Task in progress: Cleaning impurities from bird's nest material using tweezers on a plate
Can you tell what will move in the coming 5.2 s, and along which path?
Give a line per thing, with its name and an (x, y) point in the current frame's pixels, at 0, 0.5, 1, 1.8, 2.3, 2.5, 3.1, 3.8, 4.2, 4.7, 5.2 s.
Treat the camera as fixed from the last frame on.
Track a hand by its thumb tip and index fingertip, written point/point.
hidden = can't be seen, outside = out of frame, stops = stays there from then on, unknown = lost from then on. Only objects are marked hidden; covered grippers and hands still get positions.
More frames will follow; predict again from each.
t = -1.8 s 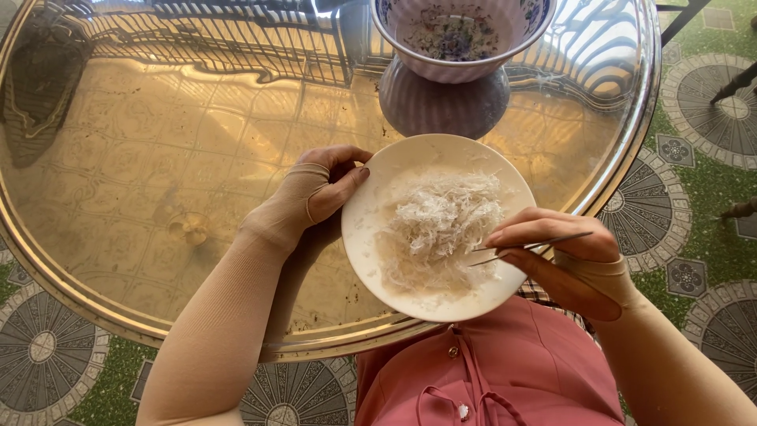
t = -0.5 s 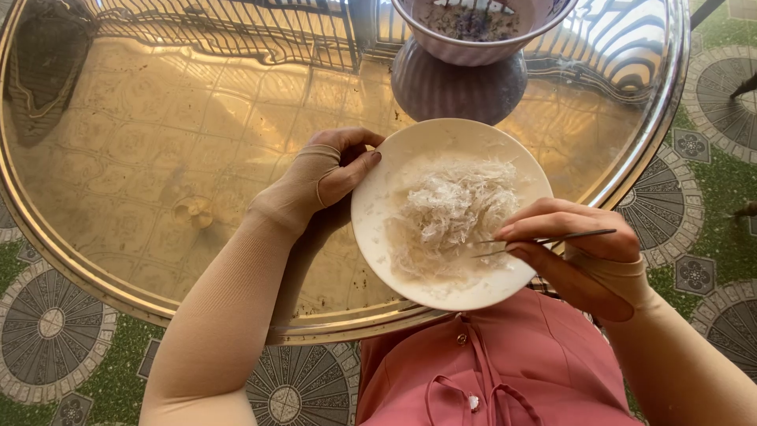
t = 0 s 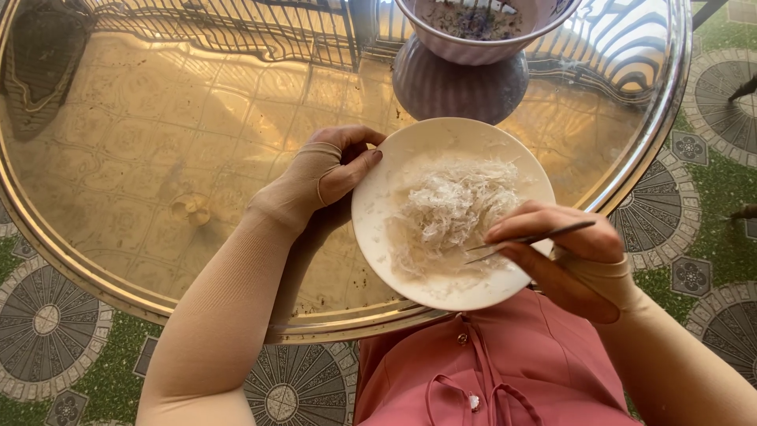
metal tweezers: (530, 240) (521, 239) (538, 241) (543, 241) (546, 238) (537, 231) (549, 232) (569, 219) (575, 226) (555, 239) (550, 243)
right hand: (499, 247)/(490, 238) (492, 246)/(481, 239) (507, 251)/(499, 240) (512, 249)/(502, 241) (515, 240)/(508, 238) (508, 237)/(498, 228) (518, 238)/(510, 227) (543, 224)/(532, 211) (548, 228)/(537, 231) (524, 245)/(509, 237) (523, 250)/(511, 247)

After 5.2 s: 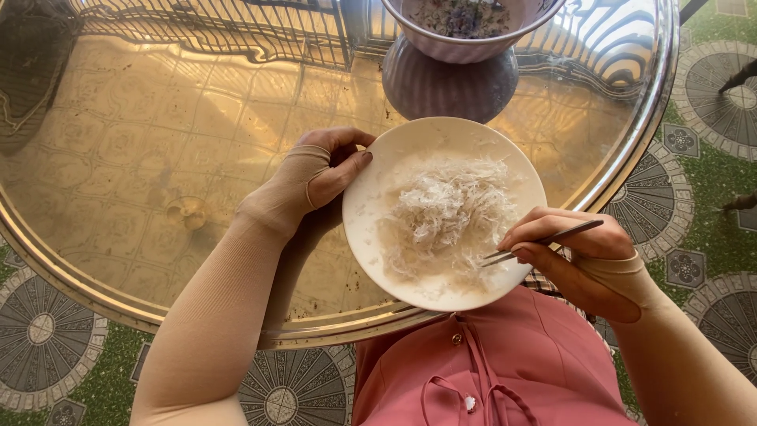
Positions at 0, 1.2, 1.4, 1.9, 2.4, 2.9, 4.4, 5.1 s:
metal tweezers: (542, 241) (552, 228) (547, 228) (560, 222) (577, 196) (584, 181) outside (483, 223)
right hand: (515, 249)/(504, 246) (523, 230)/(515, 227) (518, 230)/(513, 228) (532, 223)/(523, 222) (562, 189)/(547, 196) (571, 172)/(564, 175) outside (460, 233)/(443, 230)

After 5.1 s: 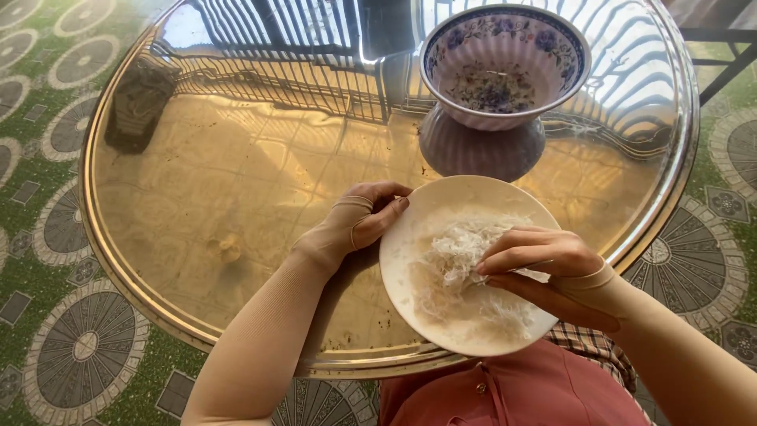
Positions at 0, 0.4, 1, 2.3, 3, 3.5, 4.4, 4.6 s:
metal tweezers: (511, 272) (515, 254) (492, 271) (506, 278) (507, 287) (507, 283) (534, 285) (561, 280)
right hand: (491, 280)/(475, 276) (491, 260)/(481, 255) (470, 278)/(476, 281) (481, 283)/(477, 282) (487, 293)/(483, 296) (488, 289)/(490, 294) (510, 297)/(503, 294) (535, 290)/(526, 288)

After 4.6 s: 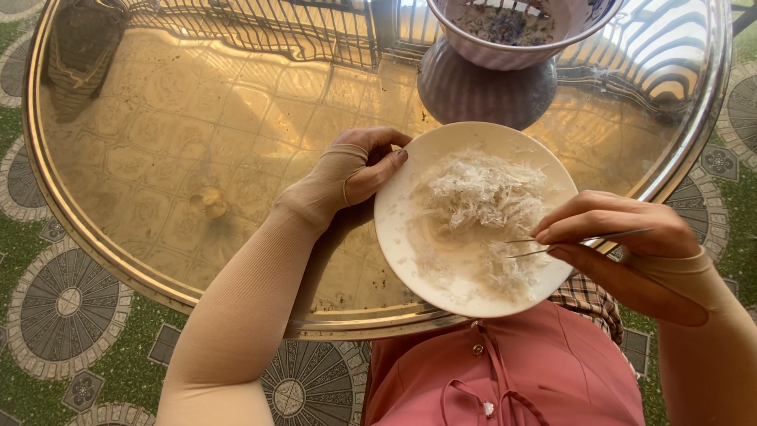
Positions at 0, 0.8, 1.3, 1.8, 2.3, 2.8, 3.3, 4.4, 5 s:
metal tweezers: (580, 240) (524, 242) (501, 242) (491, 233) (480, 234) (485, 239) (498, 253) stops
right hand: (549, 251)/(539, 248) (501, 249)/(497, 249) (476, 250)/(467, 248) (466, 242)/(460, 241) (456, 239)/(453, 238) (462, 247)/(455, 248) (473, 262)/(471, 261) (476, 260)/(472, 259) (475, 264)/(470, 265)

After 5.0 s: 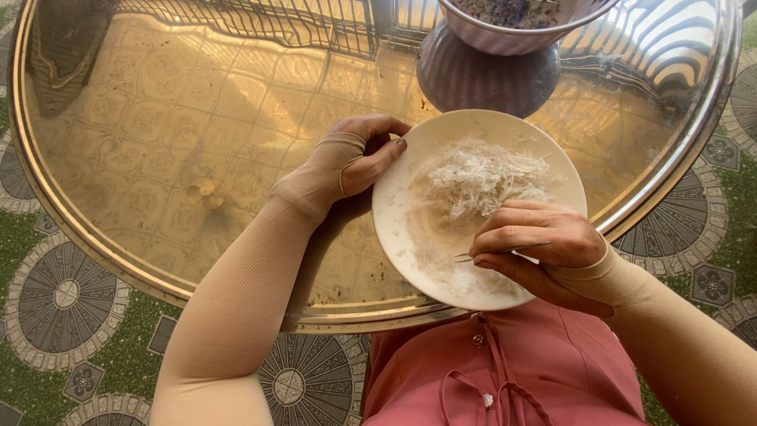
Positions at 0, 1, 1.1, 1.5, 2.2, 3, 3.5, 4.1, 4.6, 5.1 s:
metal tweezers: (502, 251) (506, 257) (506, 250) (508, 258) (504, 253) (510, 264) (520, 270) (529, 278) (572, 221) outside
right hand: (476, 257)/(470, 257) (482, 264)/(479, 263) (479, 259)/(474, 257) (481, 266)/(479, 264) (480, 260)/(473, 257) (487, 272)/(481, 270) (498, 277)/(490, 277) (507, 288)/(497, 287) (535, 228)/(526, 228) outside

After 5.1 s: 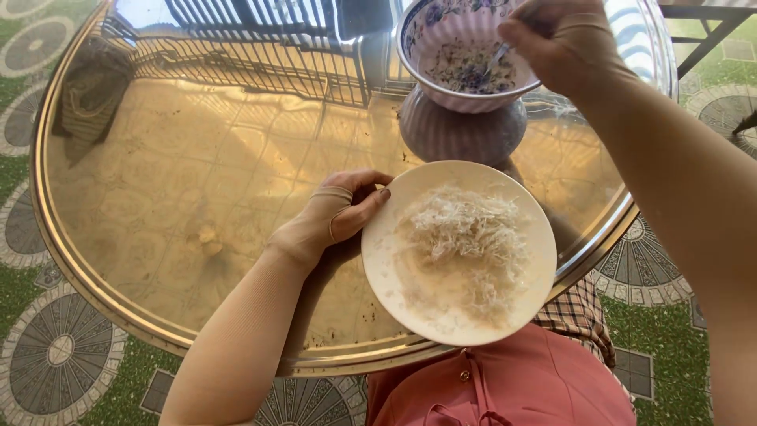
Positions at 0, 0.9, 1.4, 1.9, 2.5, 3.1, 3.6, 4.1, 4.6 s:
metal tweezers: (504, 50) (469, 253) (508, 245) (480, 286) (494, 266) (508, 269) (523, 257) (510, 263) (509, 261)
right hand: (498, 26)/(498, 32) (448, 260)/(434, 262) (485, 253)/(478, 254) (456, 293)/(450, 295) (471, 273)/(469, 271) (484, 273)/(483, 272) (500, 260)/(500, 265) (489, 268)/(487, 272) (489, 268)/(486, 270)

